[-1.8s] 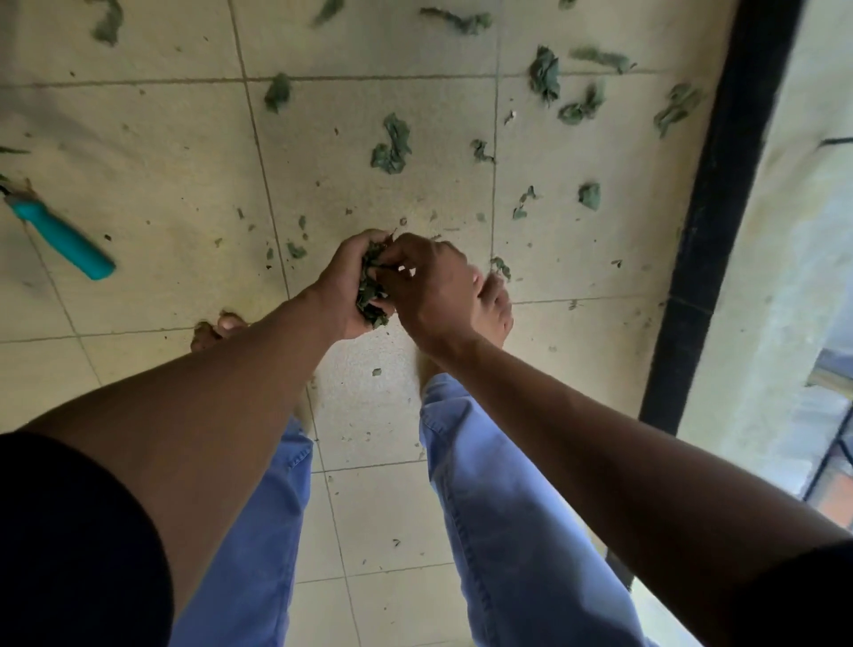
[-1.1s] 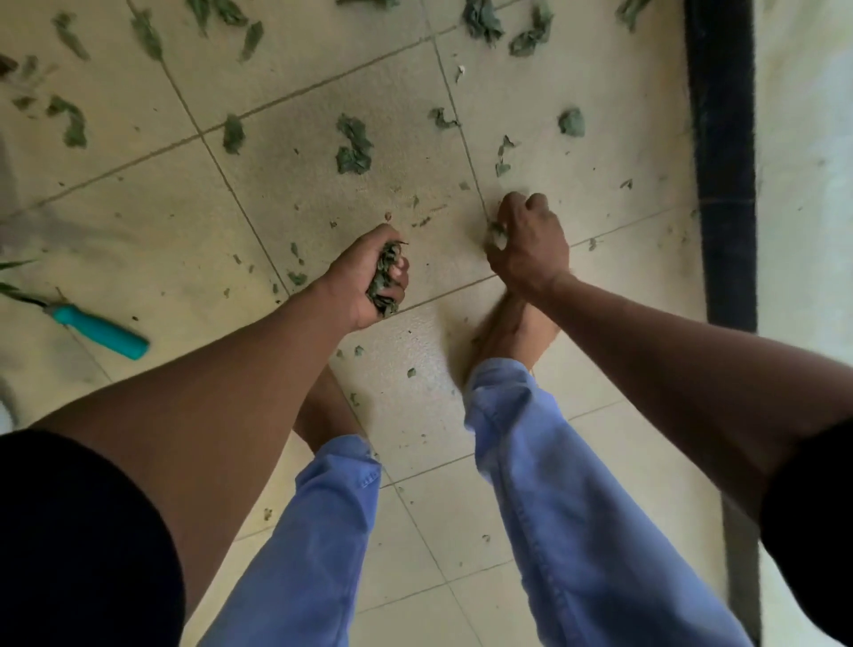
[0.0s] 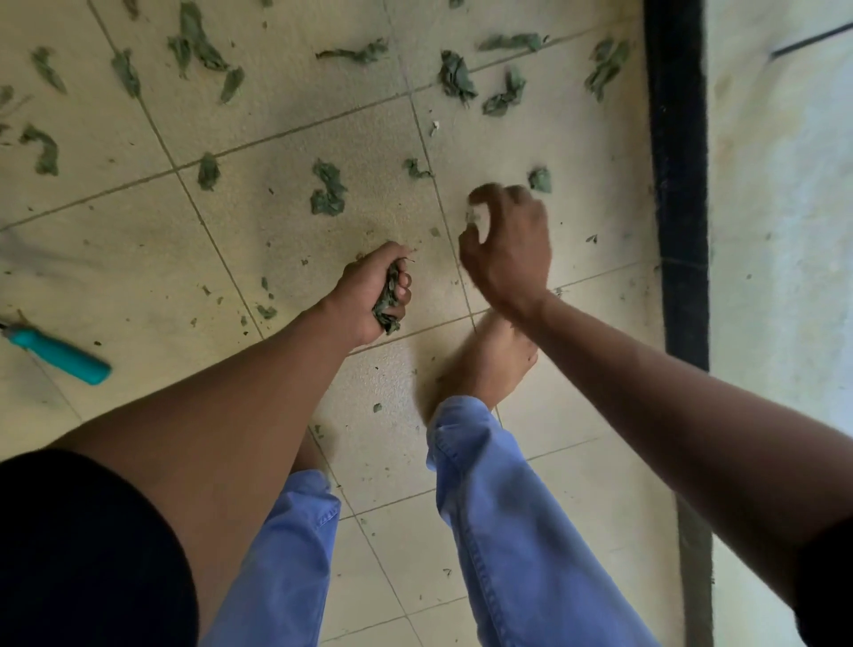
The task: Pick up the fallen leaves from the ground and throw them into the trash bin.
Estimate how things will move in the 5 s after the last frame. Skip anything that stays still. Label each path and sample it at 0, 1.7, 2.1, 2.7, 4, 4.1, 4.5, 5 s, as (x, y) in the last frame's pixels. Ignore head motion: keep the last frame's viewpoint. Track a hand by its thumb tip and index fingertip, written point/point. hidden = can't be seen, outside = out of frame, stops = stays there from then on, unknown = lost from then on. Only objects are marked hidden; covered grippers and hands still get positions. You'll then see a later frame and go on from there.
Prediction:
bunch of dried green leaves: (388, 300) (264, 342) (244, 338) (244, 329) (312, 273) (322, 262) (349, 253) (392, 257)
large curled green leaf: (327, 188) (327, 188) (327, 188) (311, 215) hidden hidden hidden hidden
small twisted green leaf: (416, 169) (416, 169) (416, 169) (416, 169) (416, 169) (416, 169) (412, 187) (406, 211)
left hand: (411, 254)/(397, 267) (281, 288)/(276, 310) (260, 297)/(245, 312) (255, 288)/(245, 307) (252, 325)/(285, 321) (319, 242)/(327, 253) (365, 204)/(358, 221) (406, 205)/(405, 225)
right hand: (471, 226)/(476, 199) (272, 307)/(262, 307) (273, 273)/(254, 278) (312, 225)/(298, 226) (307, 232)/(294, 226) (340, 214)/(322, 206) (410, 168)/(400, 158) (410, 219)/(402, 212)

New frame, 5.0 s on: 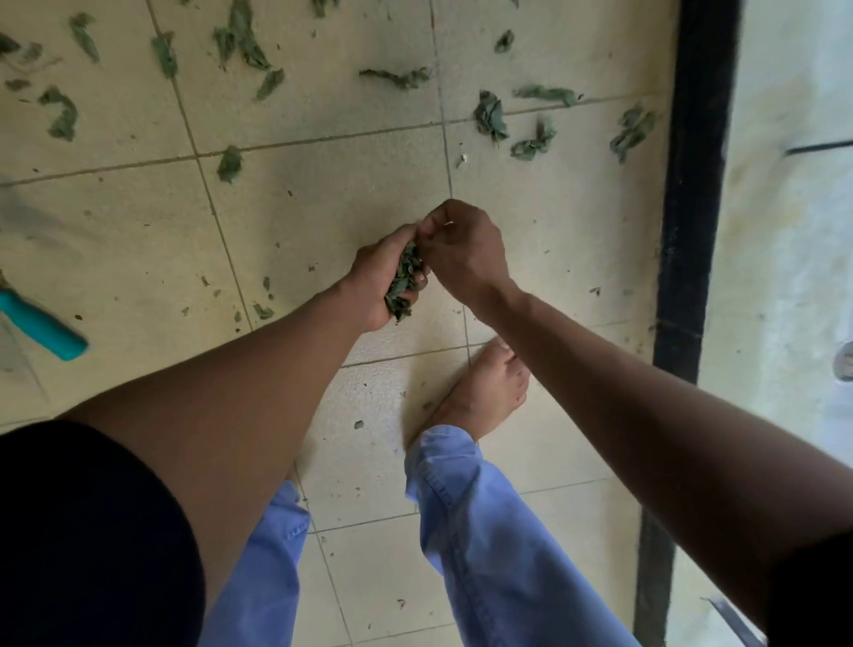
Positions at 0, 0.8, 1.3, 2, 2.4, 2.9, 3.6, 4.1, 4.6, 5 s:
bunch of dried green leaves: (403, 280) (399, 268) (386, 274) (391, 243) (408, 238) (421, 262) (434, 265) (419, 297) (329, 370) (214, 442)
clump of crumpled green leaves: (489, 116) (431, 188) (388, 241) hidden hidden hidden hidden hidden hidden hidden
long narrow green leaf: (548, 93) (548, 93) (548, 93) (548, 93) (525, 99) (477, 185) hidden hidden hidden hidden
folded green leaf: (632, 132) (632, 132) (632, 132) (632, 132) (632, 132) (632, 132) (610, 154) (594, 169) (339, 332) hidden
left hand: (425, 232)/(421, 251) (426, 223)/(413, 238) (406, 217)/(413, 238) (396, 191)/(397, 213) (426, 193)/(410, 211) (441, 214)/(433, 235) (460, 211)/(442, 233) (447, 246)/(429, 268) (355, 314)/(348, 343) (235, 375)/(243, 392)
right hand: (428, 247)/(421, 239) (529, 156)/(504, 132) (393, 249)/(387, 235) (439, 184)/(410, 175) (552, 127)/(519, 81) (489, 184)/(485, 179) (614, 175)/(610, 101) (609, 170)/(598, 168) (342, 347)/(345, 332) (225, 423)/(207, 417)

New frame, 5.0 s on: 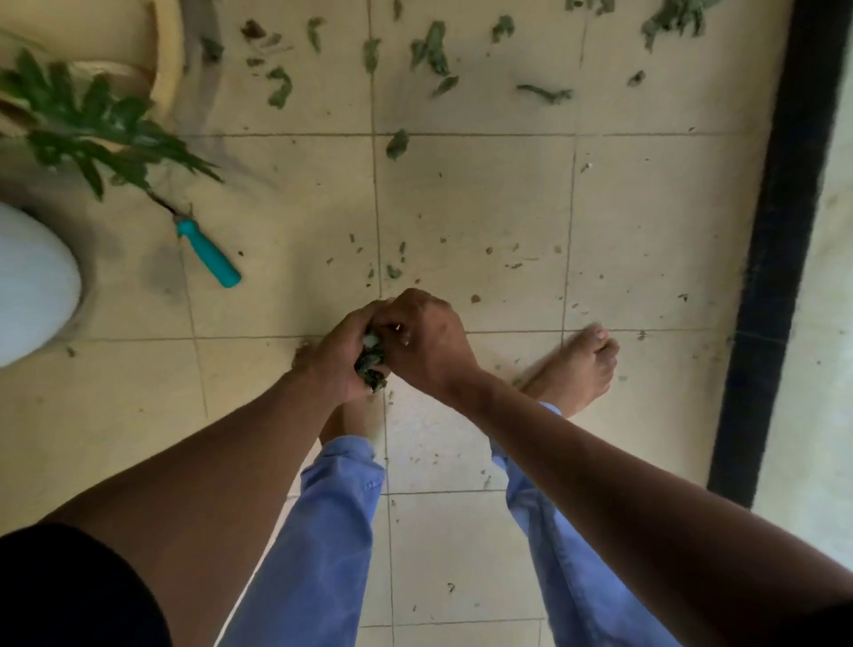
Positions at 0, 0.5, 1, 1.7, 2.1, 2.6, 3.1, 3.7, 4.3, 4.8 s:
bunch of dried green leaves: (371, 360) (289, 354) (285, 370) (280, 407) (10, 505) outside outside outside outside hidden
left hand: (399, 305)/(401, 321) (309, 308)/(297, 327) (304, 322)/(293, 343) (276, 350)/(280, 366) (21, 431)/outside outside outside outside outside outside
right hand: (395, 338)/(377, 333) (409, 297)/(384, 271) (414, 357)/(391, 347) (250, 370)/(243, 363) outside outside outside outside outside outside

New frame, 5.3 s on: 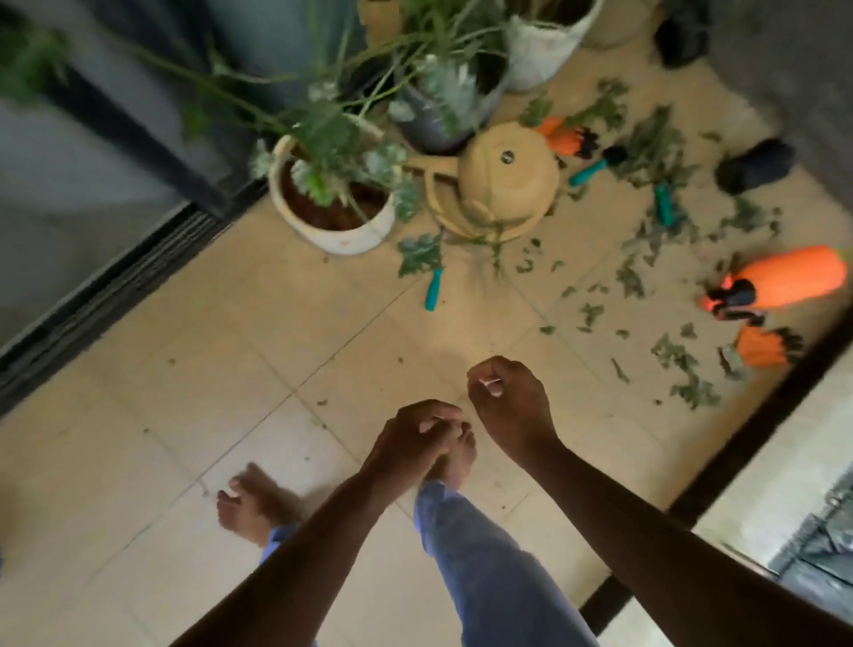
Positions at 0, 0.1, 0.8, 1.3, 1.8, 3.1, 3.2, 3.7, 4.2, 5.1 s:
bunch of dried green leaves: hidden hidden hidden hidden hidden hidden hidden (667, 376) (665, 361) (640, 342)
left hand: (450, 425)/(466, 417) (489, 405)/(498, 398) (626, 244)/(636, 244) (725, 254)/(731, 261) (742, 337)/(741, 344) (701, 365)/(706, 377) (695, 366)/(700, 374) (672, 370)/(679, 376) (667, 354)/(679, 359) (644, 335)/(648, 337)
right hand: (474, 387)/(466, 383) (514, 378)/(507, 373) (661, 250)/(661, 249) (739, 287)/(731, 283) (737, 382)/(733, 381) (697, 377)/(695, 370) (700, 375)/(697, 368) (713, 390)/(718, 384) (689, 356)/(688, 350) (688, 352)/(678, 349)

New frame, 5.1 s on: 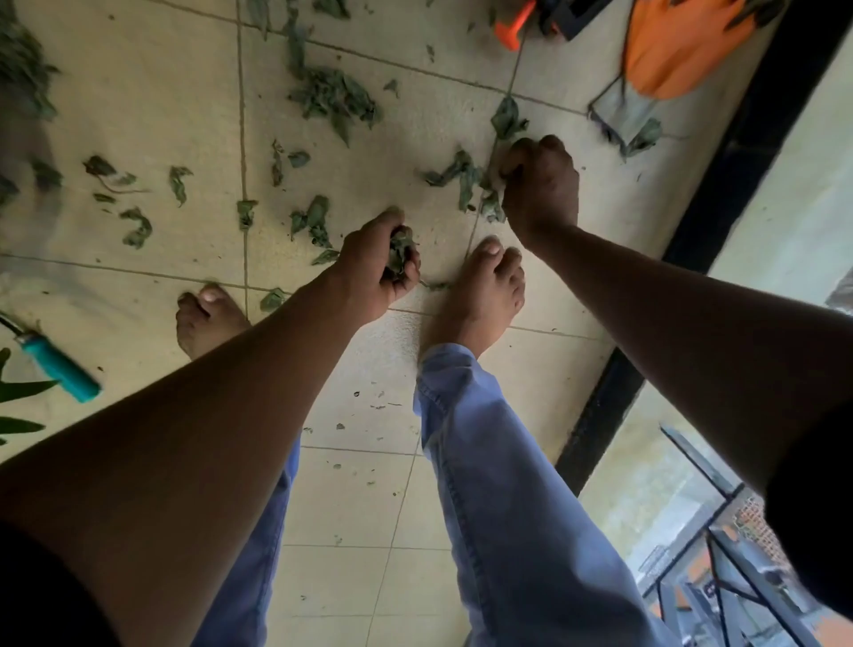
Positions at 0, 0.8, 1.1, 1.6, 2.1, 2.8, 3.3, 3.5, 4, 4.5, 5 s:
bunch of dried green leaves: (399, 252) (316, 273) (297, 275) (268, 326) (242, 373) (196, 380) (186, 370) (204, 367) (190, 353) (173, 345) (175, 343)
thin twisted green leaf: (435, 284) (404, 276) (393, 274) hidden hidden hidden hidden hidden hidden hidden hidden
left hand: (406, 221)/(404, 237) (326, 241)/(319, 257) (311, 241)/(302, 260) (256, 278)/(270, 307) (238, 339)/(240, 356) (179, 324)/(197, 324) (186, 330)/(169, 357) (178, 332)/(210, 332) (166, 317)/(175, 330) (167, 311)/(159, 323) (166, 307)/(159, 321)
right hand: (525, 174)/(508, 172) (402, 272)/(389, 230) (416, 266)/(427, 260) (264, 325)/(251, 327) (322, 254)/(277, 216) (158, 376)/(160, 352) (262, 303)/(224, 272) (252, 298)/(242, 295) (148, 341)/(156, 354) (244, 226)/(225, 205) (164, 200)/(102, 151)

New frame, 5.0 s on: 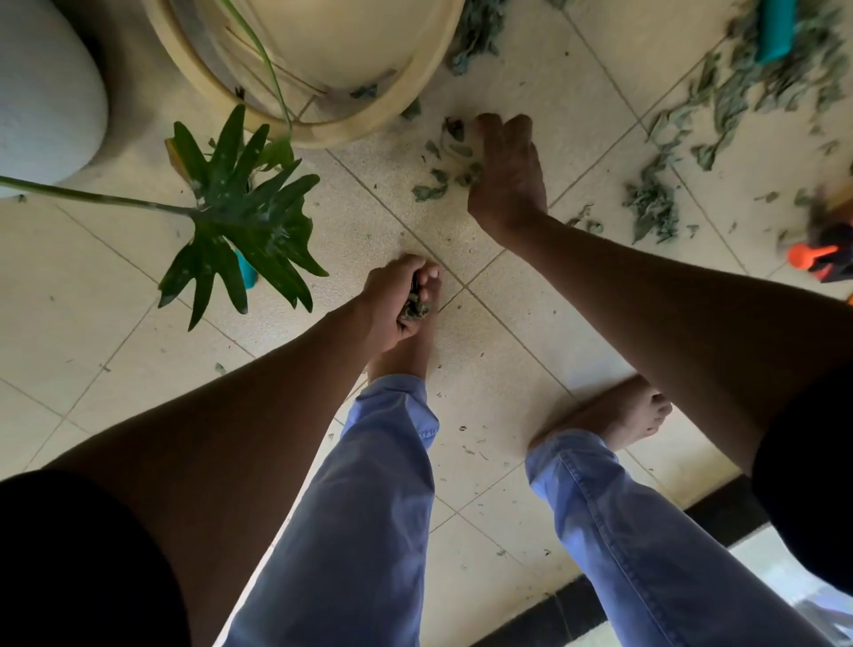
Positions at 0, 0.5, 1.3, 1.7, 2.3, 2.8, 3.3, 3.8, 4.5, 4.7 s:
bunch of dried green leaves: (413, 302) (397, 294) (437, 257) (405, 251) (384, 278) (393, 286) (392, 300) (401, 300) (474, 278) (508, 284)
left hand: (423, 266)/(427, 277) (414, 251)/(414, 275) (459, 224)/(460, 235) (416, 223)/(414, 234) (399, 247)/(391, 261) (410, 255)/(400, 269) (408, 267)/(399, 286) (417, 267)/(410, 282) (495, 248)/(500, 266) (546, 255)/(520, 231)
right hand: (492, 190)/(484, 127) (472, 162)/(453, 145) (451, 234)/(446, 232) (438, 193)/(426, 184) (377, 145)/(380, 84) (456, 237)/(442, 187) (459, 226)/(433, 209) (440, 239)/(439, 235) (512, 278)/(497, 286) (550, 271)/(530, 276)

